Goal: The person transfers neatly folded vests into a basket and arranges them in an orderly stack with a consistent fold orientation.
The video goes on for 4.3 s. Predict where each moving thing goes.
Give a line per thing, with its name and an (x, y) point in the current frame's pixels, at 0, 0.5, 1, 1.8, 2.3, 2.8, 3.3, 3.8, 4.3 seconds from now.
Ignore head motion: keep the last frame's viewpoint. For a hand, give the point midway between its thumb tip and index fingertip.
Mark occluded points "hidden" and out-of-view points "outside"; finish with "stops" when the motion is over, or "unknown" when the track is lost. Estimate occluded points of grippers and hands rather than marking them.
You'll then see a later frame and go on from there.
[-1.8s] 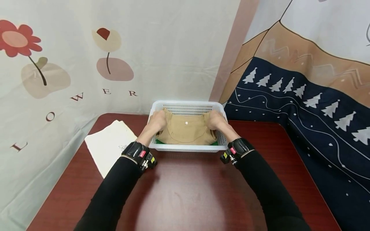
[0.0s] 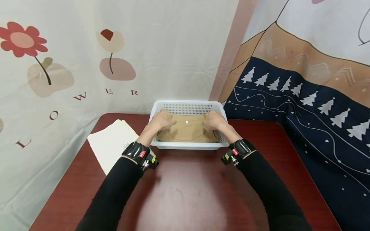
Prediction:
left hand: (171, 122) (172, 116) (177, 117) (177, 123) (169, 128) (158, 133) (141, 134) (125, 132) (117, 129)
right hand: (209, 123) (207, 121) (205, 115) (206, 122) (202, 131) (196, 138) (183, 149) (164, 164) (154, 169)

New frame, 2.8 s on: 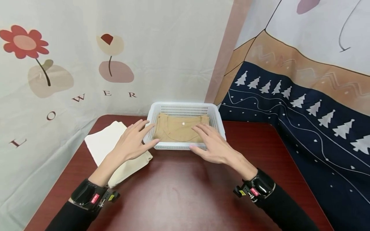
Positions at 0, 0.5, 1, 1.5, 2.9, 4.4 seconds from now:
folded cream vest: (114, 147) (114, 147) (114, 147) (114, 147) (119, 152) (119, 159)
left hand: (155, 133) (138, 134) (123, 133) (115, 130) (111, 127) (102, 136)
right hand: (192, 138) (179, 148) (161, 162) (151, 168) (149, 158) (149, 157)

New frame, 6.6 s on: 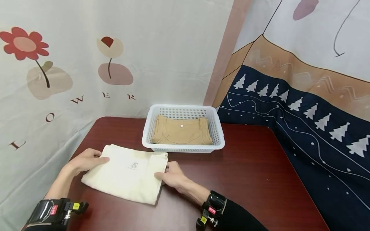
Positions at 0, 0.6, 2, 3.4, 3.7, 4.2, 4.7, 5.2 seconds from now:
folded cream vest: (128, 173) (137, 175) (158, 174) (178, 136) (181, 129) (183, 123) (181, 121) (181, 125)
left hand: (105, 159) (114, 164) (127, 166) (146, 129) (150, 122) (153, 113) (154, 113) (154, 118)
right hand: (154, 175) (166, 175) (191, 170) (212, 130) (213, 123) (214, 115) (211, 114) (209, 118)

